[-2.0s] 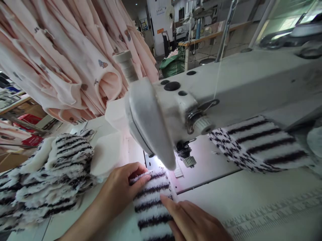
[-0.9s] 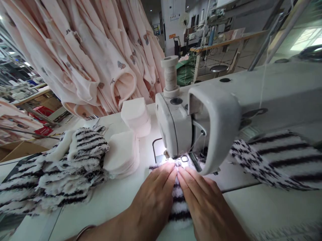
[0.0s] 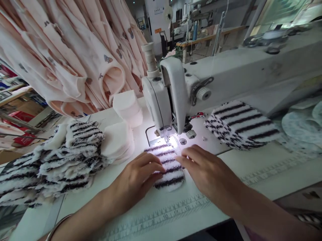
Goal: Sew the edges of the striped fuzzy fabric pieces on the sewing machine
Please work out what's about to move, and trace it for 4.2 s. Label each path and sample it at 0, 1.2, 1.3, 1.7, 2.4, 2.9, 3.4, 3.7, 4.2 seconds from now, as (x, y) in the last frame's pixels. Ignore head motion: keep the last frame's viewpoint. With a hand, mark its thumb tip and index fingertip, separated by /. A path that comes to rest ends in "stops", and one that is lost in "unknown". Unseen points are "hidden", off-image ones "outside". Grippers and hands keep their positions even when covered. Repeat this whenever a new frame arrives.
striped fuzzy fabric piece: (167, 167) (156, 143) (155, 142) (154, 146) (159, 155) (167, 155) (163, 152) (161, 151) (153, 140)
left hand: (161, 174)/(167, 174) (159, 151)/(164, 151) (158, 149)/(163, 150) (158, 153)/(164, 151) (156, 157)/(166, 154) (164, 161)/(171, 154) (169, 168)/(174, 167) (168, 169)/(176, 166) (164, 153)/(171, 148)
right hand: (193, 165)/(178, 167) (187, 160)/(168, 154) (184, 155)/(170, 152) (184, 166)/(166, 152) (185, 168)/(166, 154) (198, 158)/(176, 151) (211, 181)/(182, 164) (197, 179)/(175, 164) (189, 156)/(171, 148)

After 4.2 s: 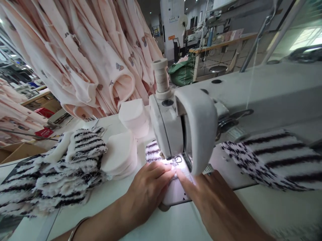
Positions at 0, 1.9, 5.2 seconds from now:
striped fuzzy fabric piece: (158, 159) outside (61, 149)
striped fuzzy fabric piece: (284, 157) (284, 157) (189, 207)
left hand: (170, 180)/(179, 174) outside (180, 208)/(181, 195)

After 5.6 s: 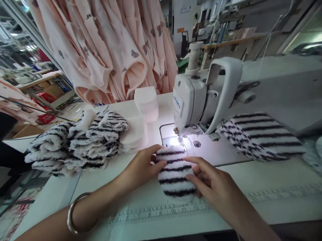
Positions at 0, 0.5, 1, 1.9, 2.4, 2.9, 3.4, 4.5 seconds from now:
striped fuzzy fabric piece: (175, 174) (177, 173) (177, 168) (184, 166) (181, 158) (180, 159) (184, 161) (171, 137)
left hand: (166, 163)/(170, 156) (168, 151)/(164, 153) (165, 151)/(162, 153) (177, 166)/(187, 152) (176, 157)/(184, 152) (170, 167)/(174, 169) (173, 166)/(175, 170) (174, 153)/(183, 150)
right hand: (188, 174)/(183, 164) (190, 176)/(182, 162) (194, 173)/(181, 158) (192, 169)/(181, 156) (198, 168)/(181, 152) (198, 154)/(190, 160) (199, 152)/(192, 159) (198, 166)/(182, 154)

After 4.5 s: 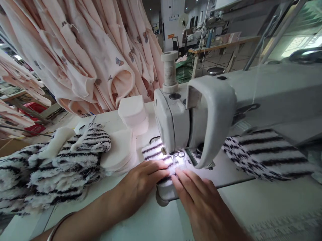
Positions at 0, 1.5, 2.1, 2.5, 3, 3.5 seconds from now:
striped fuzzy fabric piece: (158, 161) (160, 174) (171, 176) (169, 174) (167, 175) (160, 158)
left hand: (164, 181)/(174, 175) (157, 182)/(168, 183) (172, 185)/(179, 178) (175, 194)/(179, 198) (175, 204)/(184, 202) (174, 186)/(182, 181)
right hand: (193, 197)/(174, 178) (191, 198)/(169, 176) (209, 184)/(182, 172) (230, 220)/(194, 191) (211, 223)/(180, 193) (200, 191)/(179, 173)

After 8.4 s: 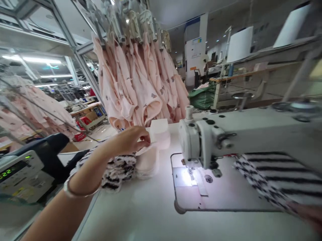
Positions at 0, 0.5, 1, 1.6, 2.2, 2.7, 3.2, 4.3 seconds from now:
striped fuzzy fabric piece: (284, 177) (303, 168) (201, 211) (186, 213) (187, 214) (184, 206) (192, 208) (190, 197)
left hand: (144, 141)/(147, 146) outside (200, 195)/(205, 200) (180, 199)/(183, 192) (180, 182)/(179, 182) (182, 179)/(180, 182) (185, 197)/(196, 188) (182, 201)/(184, 205)

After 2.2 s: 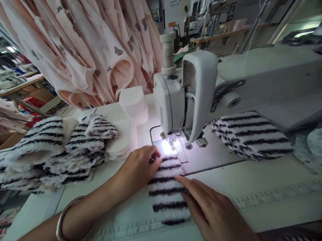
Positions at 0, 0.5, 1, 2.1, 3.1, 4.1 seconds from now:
striped fuzzy fabric piece: (168, 189) (165, 181) (172, 183) (170, 171) (164, 159) (160, 149)
left hand: (159, 159)/(158, 159) (161, 155)/(159, 158) (164, 174)/(176, 163) (161, 177)/(164, 180) (167, 178)/(177, 175) (163, 155)/(166, 153)
right hand: (189, 195)/(175, 178) (187, 189)/(173, 172) (194, 184)/(177, 167) (197, 167)/(184, 174) (181, 191)/(170, 179) (192, 160)/(175, 153)

